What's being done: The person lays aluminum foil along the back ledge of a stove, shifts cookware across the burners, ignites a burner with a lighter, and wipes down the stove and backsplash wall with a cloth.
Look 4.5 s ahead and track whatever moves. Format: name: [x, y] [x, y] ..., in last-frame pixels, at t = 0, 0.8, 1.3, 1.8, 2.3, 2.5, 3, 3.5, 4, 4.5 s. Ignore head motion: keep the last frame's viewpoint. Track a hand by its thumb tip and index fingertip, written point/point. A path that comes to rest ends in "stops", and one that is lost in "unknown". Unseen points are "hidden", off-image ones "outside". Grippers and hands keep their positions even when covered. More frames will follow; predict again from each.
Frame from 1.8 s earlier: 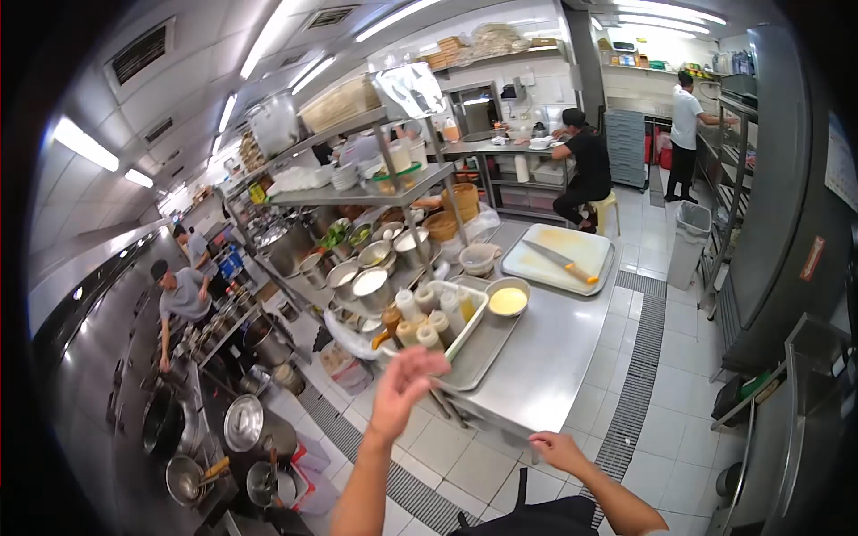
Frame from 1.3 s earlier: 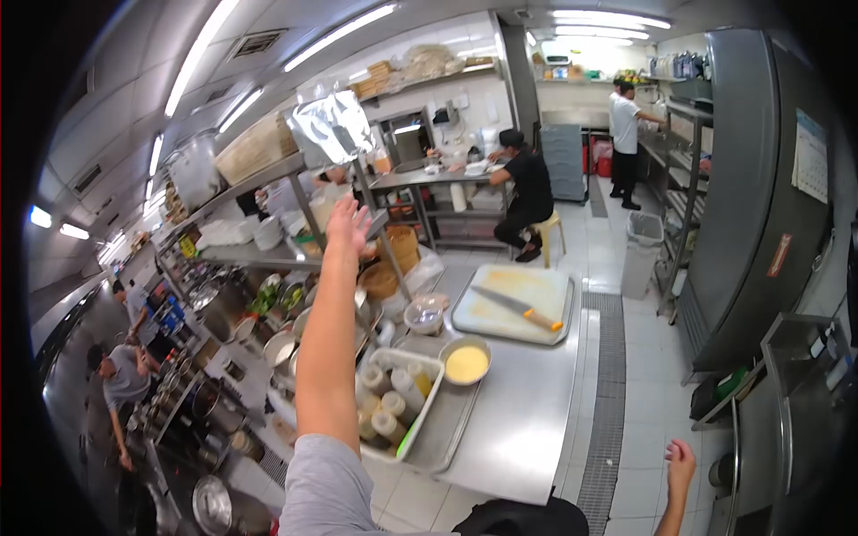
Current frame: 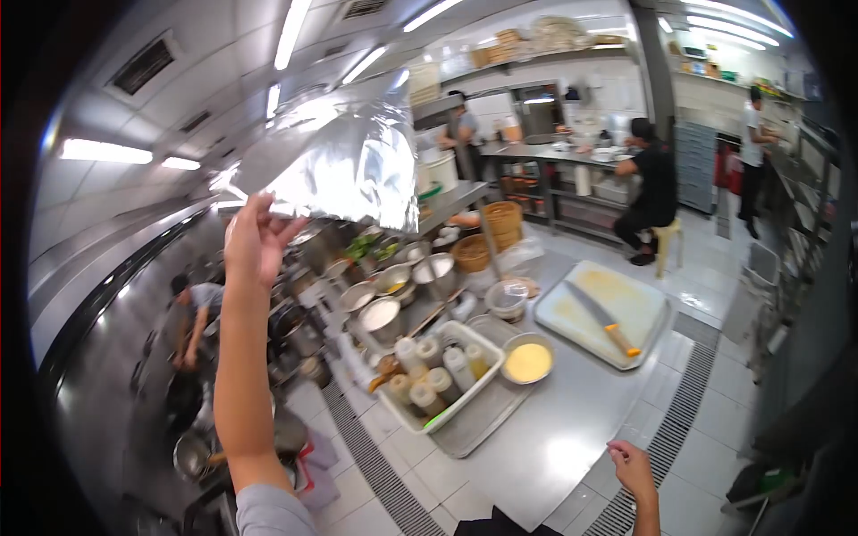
aluminum foil sheet: [342, 161] outside hidden hidden hidden hidden hidden hidden hidden hidden
right hand: [613, 453]/[611, 447] [395, 513]/[406, 491] outside outside unknown

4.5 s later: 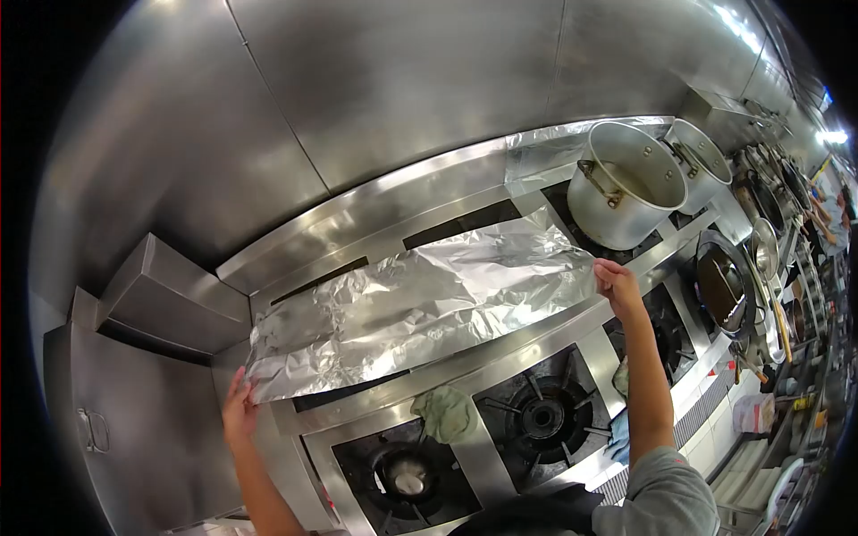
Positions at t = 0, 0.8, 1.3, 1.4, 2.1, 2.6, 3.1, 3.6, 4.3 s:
aluminum foil sheet: [422, 306] [340, 179] [350, 192] [355, 194] [368, 199] [371, 207] [358, 213] [371, 208] [363, 209]
left hand: [241, 381]/[240, 369] [178, 355]/[176, 340] [219, 301]/[216, 297] [230, 300]/[228, 295] [250, 293]/[247, 289] [254, 286]/[249, 289] [257, 286]/[250, 288] [254, 286]/[247, 290] [284, 286]/[281, 280]
right hand: [599, 265]/[598, 259] [582, 184]/[579, 183] [534, 178]/[528, 173] [537, 181]/[532, 175] [525, 182]/[522, 183] [516, 182]/[514, 185] [513, 182]/[515, 183] [515, 183]/[514, 184] [491, 195]/[489, 189]

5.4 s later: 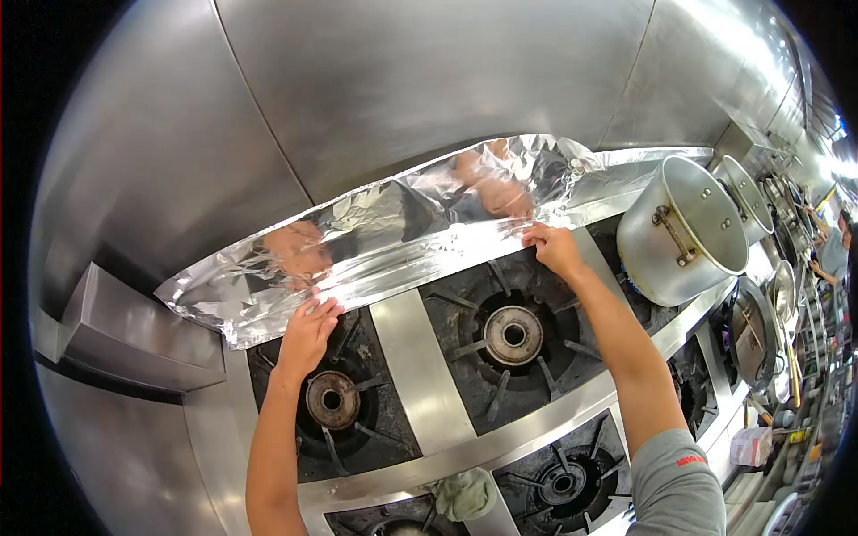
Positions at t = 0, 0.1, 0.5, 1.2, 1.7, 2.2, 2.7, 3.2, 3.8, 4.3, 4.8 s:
aluminum foil sheet: [382, 239] [382, 239] [379, 238] [377, 237] [383, 234] [382, 231] [380, 229] [366, 236] [368, 248] [360, 250] [354, 255]
left hand: [338, 322]/[340, 310] [336, 324]/[340, 311] [280, 321]/[277, 305] [186, 306]/[184, 305] [179, 299]/[178, 291] [178, 295]/[177, 294] [179, 298]/[175, 293] [294, 272]/[290, 246] [306, 259]/[292, 234] [262, 261]/[255, 245] [227, 271]/[222, 268]
right hand: [533, 236]/[528, 239] [538, 236]/[533, 239] [554, 220]/[548, 216] [575, 176]/[585, 166] [579, 152]/[579, 151] [574, 148]/[575, 156] [577, 152]/[580, 150] [431, 202]/[420, 185] [423, 192]/[427, 184] [445, 194]/[440, 161] [469, 172]/[469, 166]

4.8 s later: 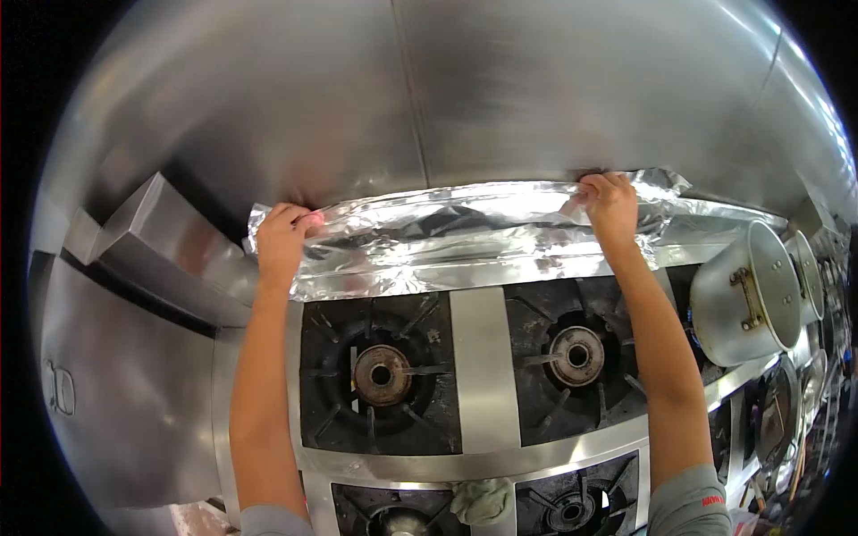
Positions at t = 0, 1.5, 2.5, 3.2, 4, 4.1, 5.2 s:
aluminum foil sheet: [459, 239] [478, 235] [474, 241] [465, 242] stops
blue cloth: hidden hidden hidden hidden outside outside [610, 397]
left hand: [313, 219]/[308, 215] [282, 234]/[275, 227] [282, 231]/[275, 232] [314, 236]/[303, 219] [389, 522]/[390, 520] outside [502, 490]/[501, 485]
right hand: [586, 187]/[587, 181] [637, 203]/[643, 187] [649, 206]/[657, 196] [596, 199]/[601, 184] outside/[551, 534] outside [635, 407]/[623, 385]

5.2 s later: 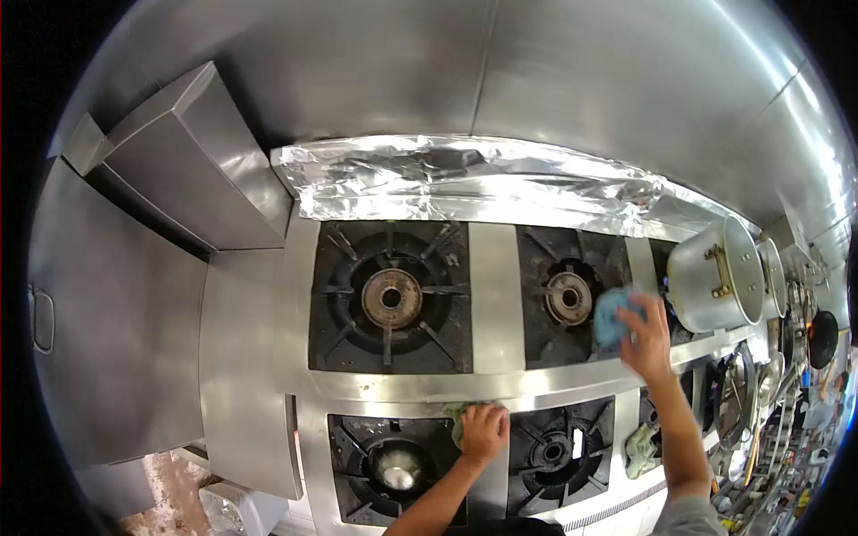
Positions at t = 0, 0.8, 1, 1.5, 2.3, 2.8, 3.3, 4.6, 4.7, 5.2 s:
blue cloth: [617, 318] [343, 198] [448, 201] [657, 228] [643, 225] [562, 180] [344, 178] [307, 197] [336, 237] [602, 514]
left hand: [503, 417]/[504, 411] [503, 413]/[502, 408] [505, 413]/[506, 409] [513, 413]/[515, 410] [510, 414]/[513, 410] [510, 416]/[509, 412] [508, 415]/[506, 410] [508, 412]/[506, 405] [511, 412]/[508, 406] [511, 446]/[513, 441]
right hand: [631, 335]/[624, 313] [337, 217]/[330, 214] [445, 216]/[430, 207] [654, 230]/[656, 229] [643, 234]/[644, 230] [547, 181]/[576, 188] [330, 195]/[318, 184] [304, 205]/[309, 196] [353, 250]/[353, 220] [609, 500]/[597, 500]

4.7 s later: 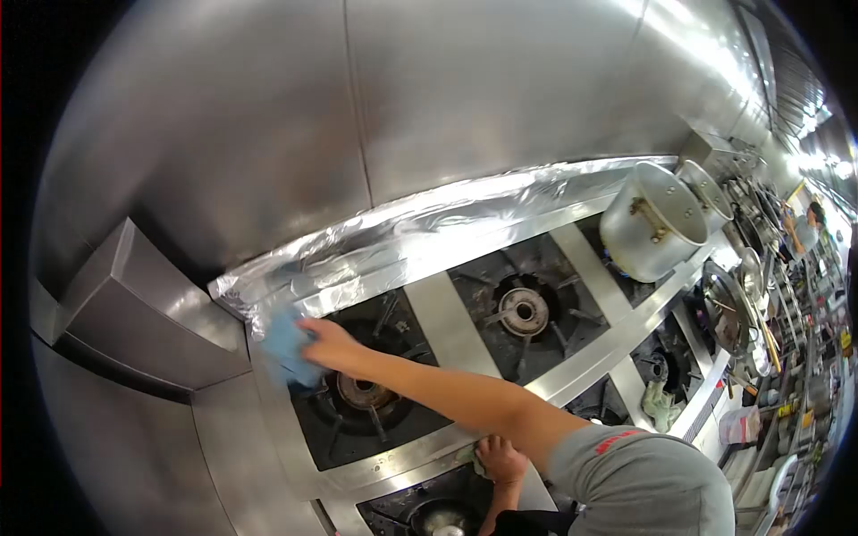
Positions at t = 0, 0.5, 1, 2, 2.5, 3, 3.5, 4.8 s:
blue cloth: [291, 348] [651, 475] [638, 489] [648, 494] outside [704, 535] [729, 449] hidden
left hand: [517, 435]/[511, 430] [531, 463]/[529, 458] outside outside outside outside [691, 467]/[692, 463] [703, 464]/[699, 456]
right hand: [310, 355]/[300, 327] [653, 461]/[642, 467] [649, 469]/[635, 471] [658, 484]/[646, 483] outside [713, 526]/[710, 526] [730, 451]/[730, 450] [716, 478]/[714, 480]

